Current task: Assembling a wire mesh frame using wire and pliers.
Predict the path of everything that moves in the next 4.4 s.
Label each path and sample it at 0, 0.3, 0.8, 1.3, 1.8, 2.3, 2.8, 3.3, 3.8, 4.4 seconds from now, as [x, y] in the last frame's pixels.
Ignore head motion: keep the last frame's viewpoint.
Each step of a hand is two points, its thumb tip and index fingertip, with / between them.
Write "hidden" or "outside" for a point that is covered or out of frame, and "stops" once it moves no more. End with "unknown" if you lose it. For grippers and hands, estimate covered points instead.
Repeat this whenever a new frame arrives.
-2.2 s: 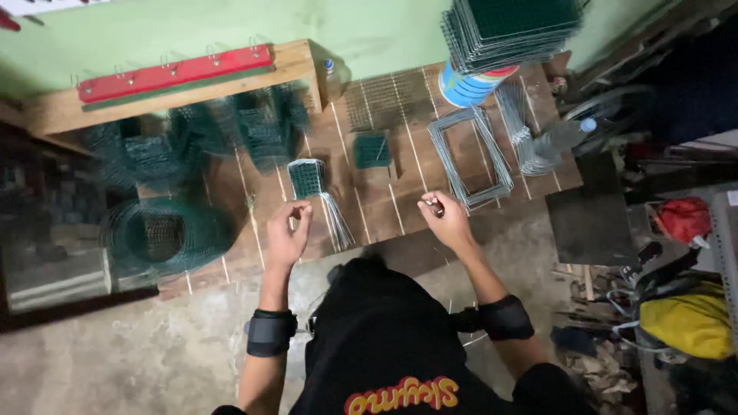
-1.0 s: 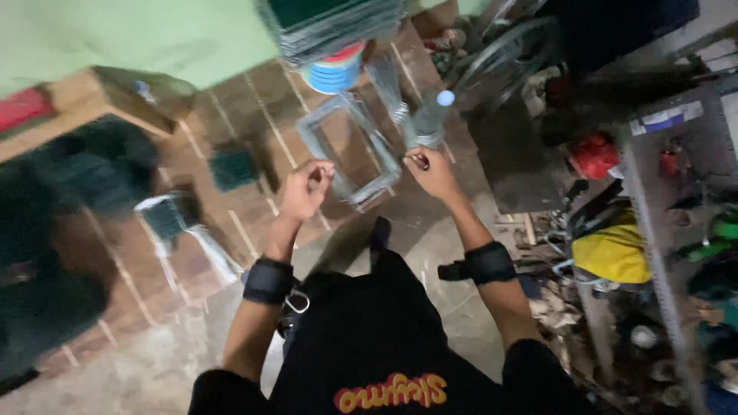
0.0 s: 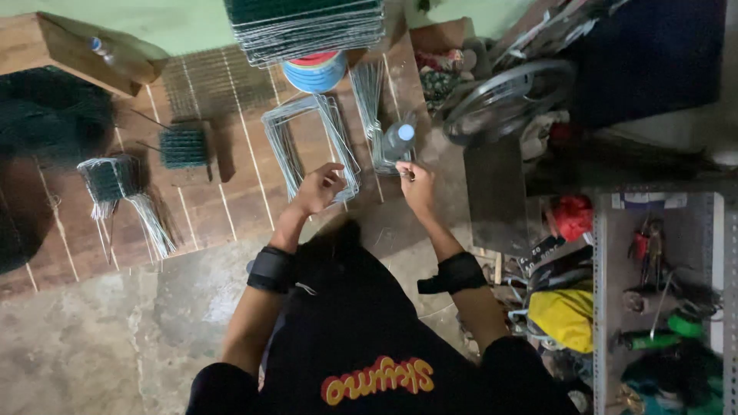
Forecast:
red and black handled pliers: [408, 173] [400, 175] [361, 231] [265, 249] [189, 195] [195, 190] [193, 187] [203, 181] [184, 183] [149, 174]
bent silver wire: [389, 164] [384, 171] [347, 198] [171, 194] outside outside outside outside outside outside
small green wire mesh piece: hidden hidden hidden hidden [164, 200] [164, 200] [164, 200] [180, 194] [160, 202] [117, 191]
left hand: [344, 182]/[342, 167] [346, 190]/[345, 174] [346, 196]/[349, 189] [178, 240]/[186, 228] outside outside outside outside outside outside
right hand: [401, 168]/[398, 161] [399, 174]/[397, 167] [357, 211]/[357, 205] [240, 239]/[239, 235] [183, 207]/[169, 182] [187, 217]/[184, 178] [187, 211]/[182, 183] [200, 215]/[194, 174] [179, 215]/[174, 176] [133, 197]/[135, 149]

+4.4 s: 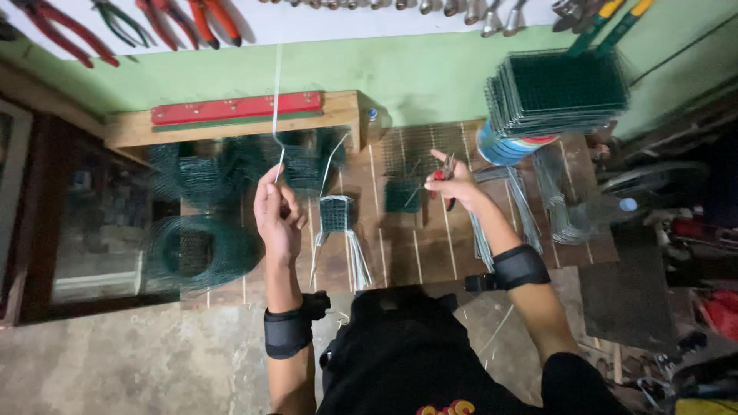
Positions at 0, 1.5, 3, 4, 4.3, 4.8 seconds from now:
red and black handled pliers: [445, 175] [451, 193] [448, 196] [461, 195] stops
bent silver wire: [279, 167] [382, 195] [378, 189] [388, 184] [387, 173] [386, 177]
small green wire mesh piece: [420, 182] [405, 154] [409, 176] [419, 173] stops
left hand: [265, 187]/[278, 169] [363, 170]/[382, 162] [397, 215]/[386, 155] [412, 199]/[385, 150] [411, 204]/[386, 149] [413, 204]/[402, 158]
right hand: [429, 190]/[434, 152] [434, 180]/[445, 166] [432, 197]/[437, 166] [438, 190]/[445, 173] [435, 191]/[444, 180] [433, 192]/[441, 179]

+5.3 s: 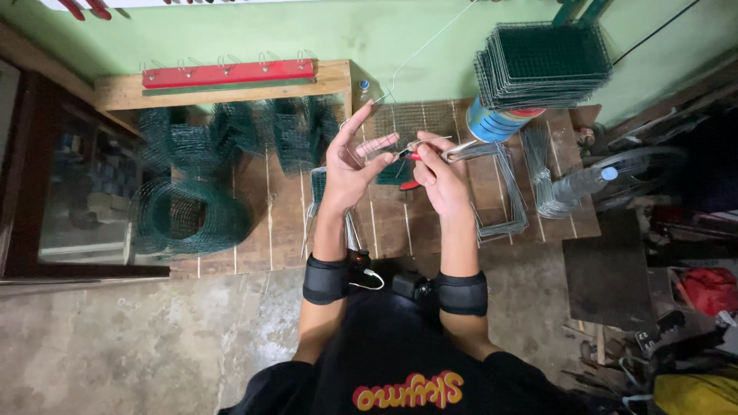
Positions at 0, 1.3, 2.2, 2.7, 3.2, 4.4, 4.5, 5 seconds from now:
red and black handled pliers: [436, 154] [464, 183] [452, 172] [443, 155] [442, 151] [408, 146] stops
bent silver wire: [357, 129] [380, 146] [378, 127] [372, 124] [369, 118] [355, 110] stops
small green wire mesh piece: [393, 124] [415, 142] [412, 125] [406, 123] [401, 119] [387, 124] stops
left hand: [390, 157]/[368, 106] [396, 170]/[395, 123] [396, 160]/[382, 107] [392, 157]/[378, 106] [393, 154]/[377, 102] [372, 156]/[350, 104] stops
right hand: [425, 148]/[422, 135] [436, 164]/[432, 157] [476, 144]/[450, 157] [427, 148]/[424, 143] [424, 147]/[425, 138] [401, 144]/[403, 152] [401, 145]/[402, 145] [406, 141]/[406, 145]

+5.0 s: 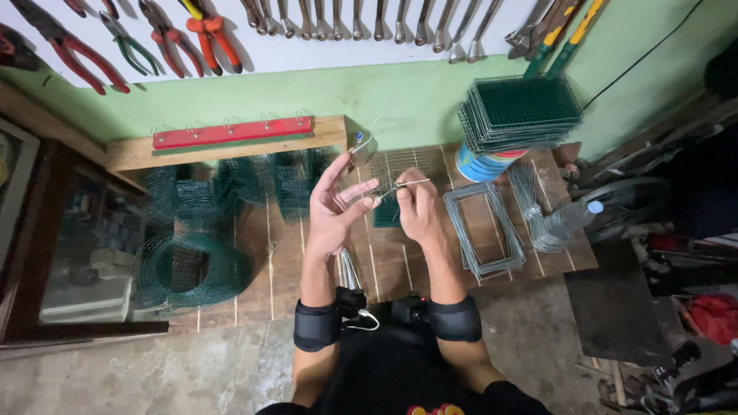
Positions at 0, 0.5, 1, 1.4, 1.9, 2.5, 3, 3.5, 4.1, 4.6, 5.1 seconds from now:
red and black handled pliers: [402, 190] [418, 183] [414, 200] stops
bent silver wire: [354, 157] [373, 170] [371, 163] [381, 167] [387, 168] [392, 171] [377, 168] [398, 175] [402, 184] [371, 166] [368, 166]
small green wire mesh piece: [382, 168] [394, 172] [394, 168] [402, 169] [405, 168] [405, 171] [400, 169] [410, 173] [409, 178] [396, 171] [393, 170]
left hand: [369, 202]/[348, 155] [385, 204]/[372, 162] [384, 193]/[368, 164] [386, 195]/[380, 168] [391, 197]/[384, 170] [388, 201]/[386, 178] [390, 201]/[375, 172] [396, 203]/[395, 183] [391, 205]/[396, 189] [390, 200]/[371, 166] [394, 201]/[364, 157]
right hand: [401, 184]/[401, 188] [415, 190]/[416, 173] [429, 175]/[400, 201] [425, 173]/[400, 204] [429, 173]/[398, 194] [429, 175]/[398, 204] [431, 178]/[400, 199] [432, 177]/[408, 207] [429, 178]/[404, 207] [426, 178]/[408, 202] [433, 180]/[402, 201]

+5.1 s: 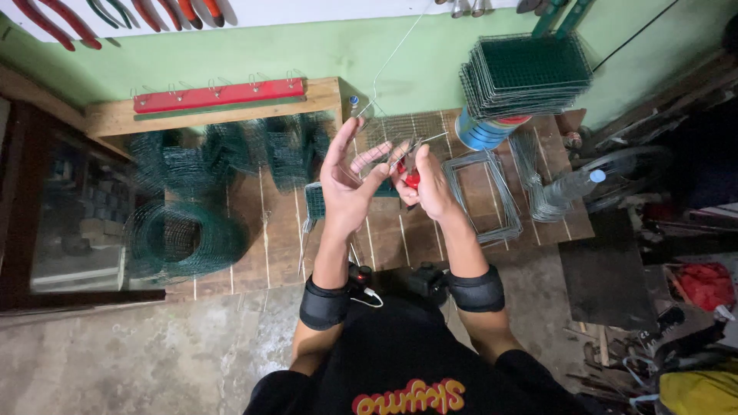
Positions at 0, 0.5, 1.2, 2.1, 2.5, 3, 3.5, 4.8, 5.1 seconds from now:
red and black handled pliers: [409, 169] [411, 171] [424, 158] [441, 141] [452, 147] [455, 144] [457, 141] [424, 161] [422, 154]
bent silver wire: [357, 129] [362, 130] [357, 129] [391, 163] [414, 168] [422, 166] [425, 168] [410, 127] [405, 126]
small green wire mesh piece: [385, 134] [388, 136] [387, 137] [385, 134] [400, 138] [406, 138] [405, 137] [385, 118] [380, 119]
left hand: [385, 169]/[353, 120] [390, 170]/[360, 121] [387, 172]/[343, 122] [361, 155]/[353, 141] [388, 168]/[383, 147] [400, 168]/[395, 152] [401, 162]/[395, 149] [374, 148]/[357, 126] [371, 151]/[352, 129]
right hand: [428, 145]/[395, 169] [435, 146]/[402, 170] [407, 149]/[401, 156] [419, 136]/[420, 123] [437, 133]/[429, 135] [440, 127]/[432, 132] [439, 125]/[434, 133] [399, 155]/[402, 140] [395, 156]/[396, 143]

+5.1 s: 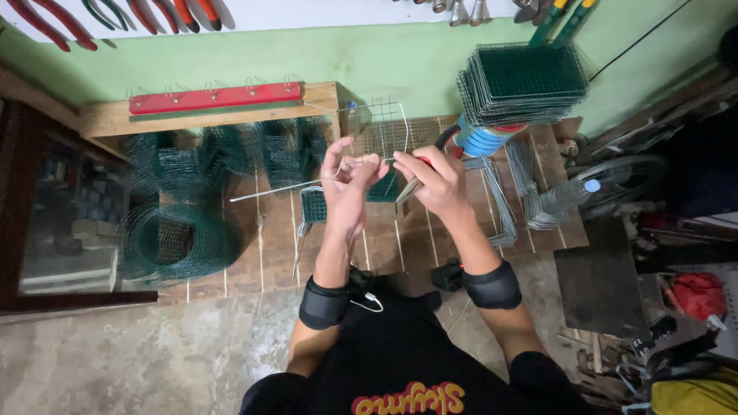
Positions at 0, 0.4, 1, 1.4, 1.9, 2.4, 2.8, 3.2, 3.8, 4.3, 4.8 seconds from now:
red and black handled pliers: [424, 165] [437, 162] [442, 158] [456, 133] [439, 147] [437, 152] [424, 174] [428, 175] [428, 175] [433, 190] [442, 181]
bent silver wire: [407, 136] [414, 141] [422, 142] [418, 163] [415, 169] [408, 165] [415, 141] [419, 140] [421, 141] [427, 143] [430, 145]
small green wire mesh piece: [382, 129] [389, 136] [395, 144] [394, 141] [395, 148] [389, 149] [389, 133] [392, 132] [392, 135] [396, 140] [397, 149]
left hand: [373, 161]/[354, 139] [383, 165]/[361, 141] [388, 170]/[369, 149] [384, 169]/[365, 135] [384, 178]/[372, 142] [377, 168]/[352, 140] [390, 165]/[378, 138] [394, 170]/[381, 145] [391, 171]/[382, 157] [394, 176]/[386, 161] [398, 180]/[389, 168]
right hand: [397, 166]/[398, 153] [414, 161]/[406, 157] [416, 161]/[413, 160] [442, 127]/[451, 107] [421, 131]/[423, 120] [416, 141]/[420, 134] [403, 168]/[406, 163] [406, 170]/[408, 165] [403, 173]/[405, 167] [401, 179]/[410, 174] [408, 180]/[419, 188]

